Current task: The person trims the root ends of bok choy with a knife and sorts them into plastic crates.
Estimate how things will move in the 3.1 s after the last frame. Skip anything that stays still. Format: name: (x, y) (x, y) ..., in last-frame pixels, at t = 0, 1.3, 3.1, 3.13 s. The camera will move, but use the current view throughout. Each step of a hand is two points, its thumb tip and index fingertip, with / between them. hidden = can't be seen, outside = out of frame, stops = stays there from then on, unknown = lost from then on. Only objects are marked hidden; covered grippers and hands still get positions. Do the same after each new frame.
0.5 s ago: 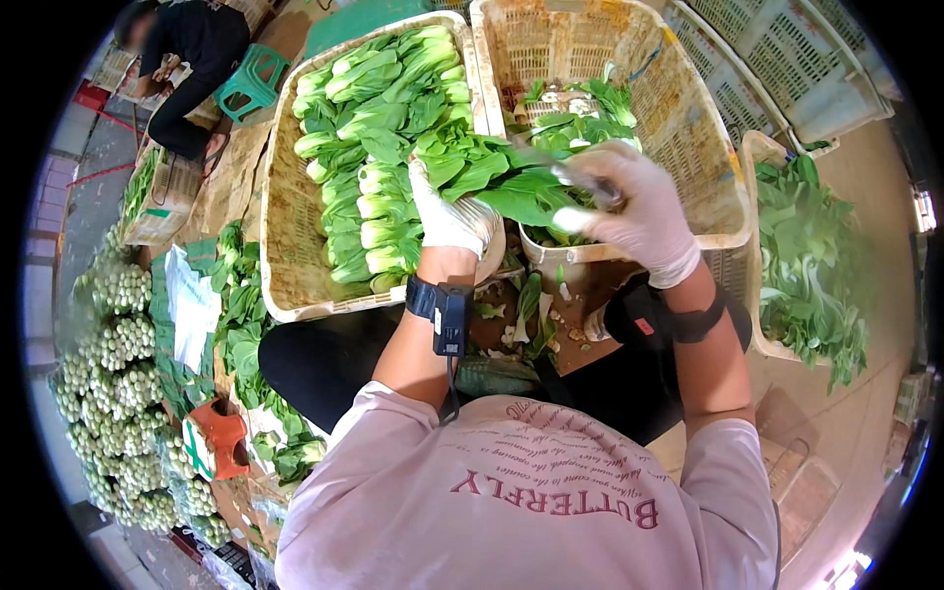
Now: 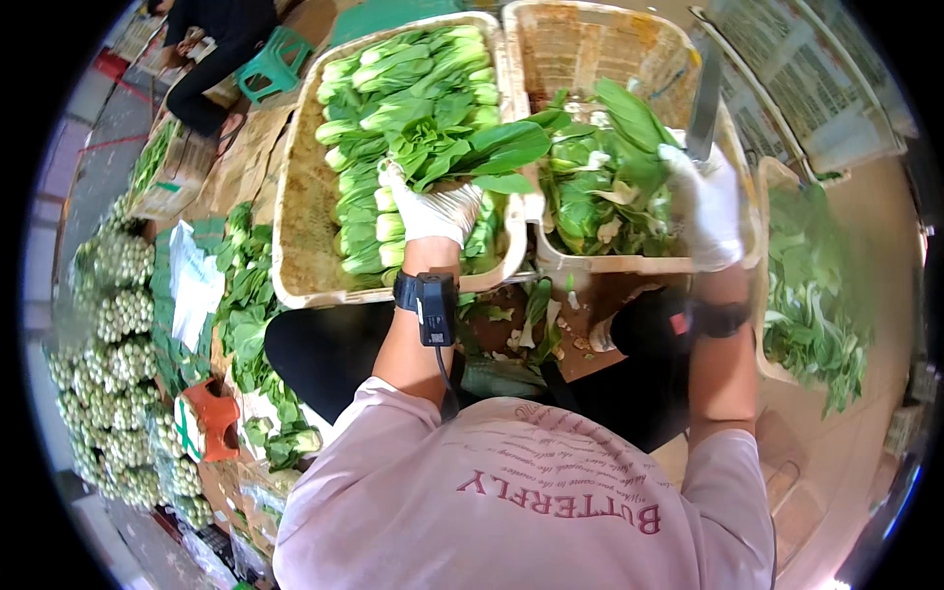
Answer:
metal knife: (704, 106) (604, 108) (663, 159) (663, 160)
bok choy head: (447, 155) (433, 228) stops
left hand: (385, 159)/(429, 127) (409, 237)/(391, 220) (601, 205)/(571, 148) (595, 200)/(571, 148)
right hand: (664, 150)/(659, 136) (613, 150)/(615, 132) (679, 187)/(679, 188) (674, 184)/(676, 182)

